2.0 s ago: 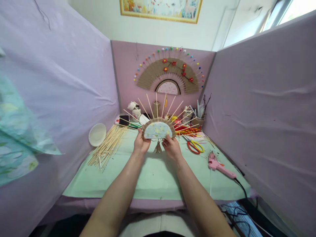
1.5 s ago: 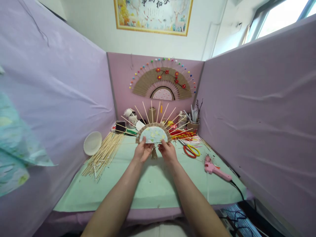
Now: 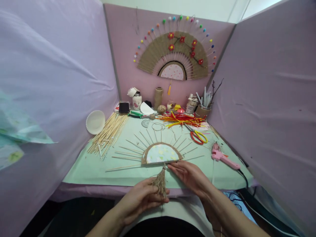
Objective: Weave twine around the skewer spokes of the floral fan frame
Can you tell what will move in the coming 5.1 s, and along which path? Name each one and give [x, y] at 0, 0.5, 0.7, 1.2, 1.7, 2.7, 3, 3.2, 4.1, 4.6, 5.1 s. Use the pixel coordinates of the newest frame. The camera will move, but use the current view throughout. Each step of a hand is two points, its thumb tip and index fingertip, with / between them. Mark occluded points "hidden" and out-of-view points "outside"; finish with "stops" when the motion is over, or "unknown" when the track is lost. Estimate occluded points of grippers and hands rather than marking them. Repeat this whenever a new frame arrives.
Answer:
bunch of red and yellow strips: [183, 120] [183, 120] [183, 120] [183, 120] [183, 120] [172, 112] [176, 110] [178, 106] [180, 111] stops
left hand: [160, 187]/[165, 180] [155, 179]/[156, 167] [159, 172]/[161, 163] [165, 166]/[166, 158] [177, 141]/[176, 141] [179, 153]/[179, 151] [177, 150]/[178, 150] [177, 151]/[178, 150] [171, 151]/[178, 145] [177, 156]/[178, 149] [178, 158]/[179, 151]
right hand: [175, 162]/[176, 161] [188, 161]/[183, 154] [193, 151]/[189, 148] [184, 152]/[182, 147] [174, 157]/[173, 142] [180, 124]/[176, 112] [181, 117]/[179, 114] [184, 112]/[183, 110] [176, 120]/[176, 115] [178, 88]/[181, 90] [178, 82]/[188, 80]

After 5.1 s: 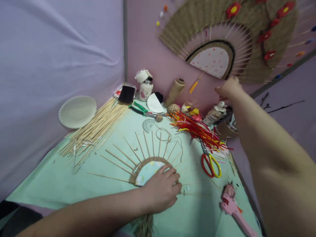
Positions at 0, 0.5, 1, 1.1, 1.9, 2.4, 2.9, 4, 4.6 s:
clear plastic ruler: hidden [198, 158] [169, 147] [169, 147] [169, 153] [169, 152] [151, 136] [150, 140] [158, 144]
red pen: hidden hidden hidden hidden hidden [162, 107] [192, 154] [183, 160] [179, 164]
left hand: [176, 199]/[181, 188] [175, 164]/[175, 167] [176, 160]/[171, 158] [177, 161]/[171, 158] [175, 165]/[172, 162] [173, 164]/[172, 161] [157, 140]/[163, 142] [154, 140]/[148, 121] [161, 139]/[157, 125]
right hand: [214, 81]/[230, 81] [214, 139]/[209, 134] [190, 155]/[185, 147] [196, 149]/[192, 144] [162, 113]/[161, 114] [169, 109]/[167, 107] [181, 145]/[177, 144] [175, 153]/[175, 147] [172, 159]/[171, 155]

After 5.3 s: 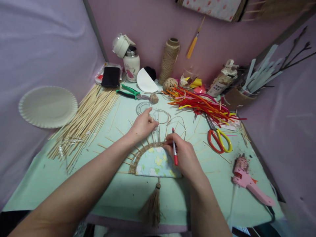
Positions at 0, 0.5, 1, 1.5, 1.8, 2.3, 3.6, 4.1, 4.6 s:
red pen: [174, 147] [174, 146] [172, 145] [175, 144] [175, 144] [175, 144] [179, 143] [175, 141] [176, 127]
left hand: [158, 123]/[153, 108] [158, 123]/[152, 109] [155, 123]/[150, 109] [157, 124]/[152, 110] [158, 125]/[153, 110] [158, 125]/[153, 111] [157, 119]/[151, 106] [156, 120]/[152, 108] [154, 118]/[149, 107]
right hand: [168, 145]/[165, 143] [166, 144]/[165, 141] [164, 143]/[164, 140] [167, 141]/[166, 138] [167, 141]/[166, 138] [167, 141]/[166, 136] [171, 138]/[170, 134] [170, 138]/[166, 132] [178, 127]/[175, 120]

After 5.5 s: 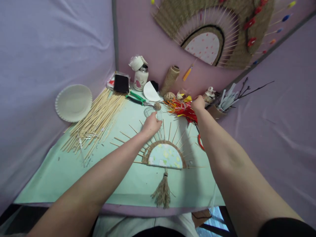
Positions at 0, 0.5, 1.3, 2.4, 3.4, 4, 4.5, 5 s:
red pen: [190, 123] [198, 119] [178, 148] [203, 137] [186, 127] stops
left hand: [160, 121]/[156, 112] [161, 121]/[156, 111] [166, 120]/[160, 110] [163, 121]/[159, 112] [162, 122]/[158, 113] [164, 124]/[160, 115] [164, 126]/[163, 117] [164, 126]/[161, 115]
right hand: [191, 101]/[192, 98] [193, 113]/[188, 114] [179, 147]/[173, 144] [196, 127]/[191, 125] [179, 125]/[177, 128] [179, 125]/[177, 128] [176, 125]/[175, 129] [180, 123]/[177, 126]

